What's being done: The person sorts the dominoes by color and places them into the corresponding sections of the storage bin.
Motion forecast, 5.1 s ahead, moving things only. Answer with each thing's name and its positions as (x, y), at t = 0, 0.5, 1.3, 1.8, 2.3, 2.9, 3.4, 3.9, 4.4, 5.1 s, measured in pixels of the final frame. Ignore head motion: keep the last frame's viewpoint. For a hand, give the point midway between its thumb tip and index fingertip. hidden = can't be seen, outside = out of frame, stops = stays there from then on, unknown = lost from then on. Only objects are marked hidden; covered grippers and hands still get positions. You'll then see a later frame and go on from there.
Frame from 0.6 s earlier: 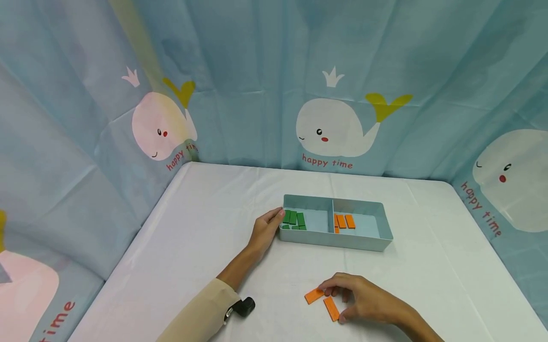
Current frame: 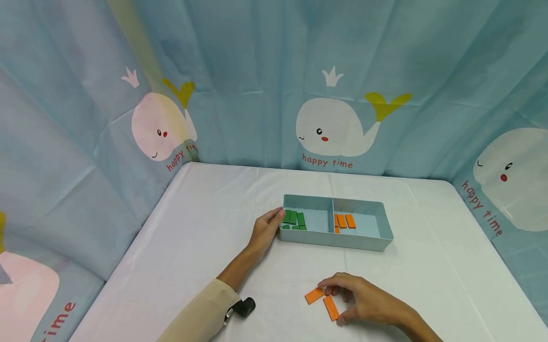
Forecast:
orange domino: (331, 308) (330, 307) (337, 278) (350, 254) (355, 240) (358, 227) (356, 222) (353, 223) (350, 226) (346, 231)
right hand: (323, 308) (323, 307) (333, 275) (347, 252) (354, 237) (356, 224) (354, 219) (350, 221) stops

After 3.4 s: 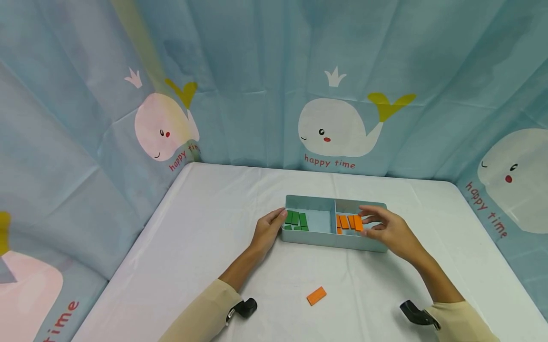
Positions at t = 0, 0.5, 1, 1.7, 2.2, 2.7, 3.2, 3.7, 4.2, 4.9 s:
orange domino: (359, 223) (355, 224) (352, 227) (348, 232) stops
right hand: (356, 220) (353, 222) (349, 225) (349, 224) (352, 223) (350, 237) (340, 258) (328, 281) (320, 289) (311, 288)

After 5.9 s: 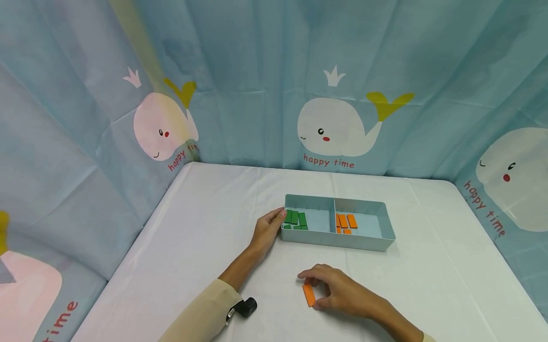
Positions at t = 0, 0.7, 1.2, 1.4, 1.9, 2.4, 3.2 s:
orange domino: (309, 294) (321, 282) (346, 252) (352, 247) (362, 230) (362, 223) (359, 226)
right hand: (301, 295) (314, 280) (343, 250) (348, 244) (359, 227) (358, 220) (355, 223)

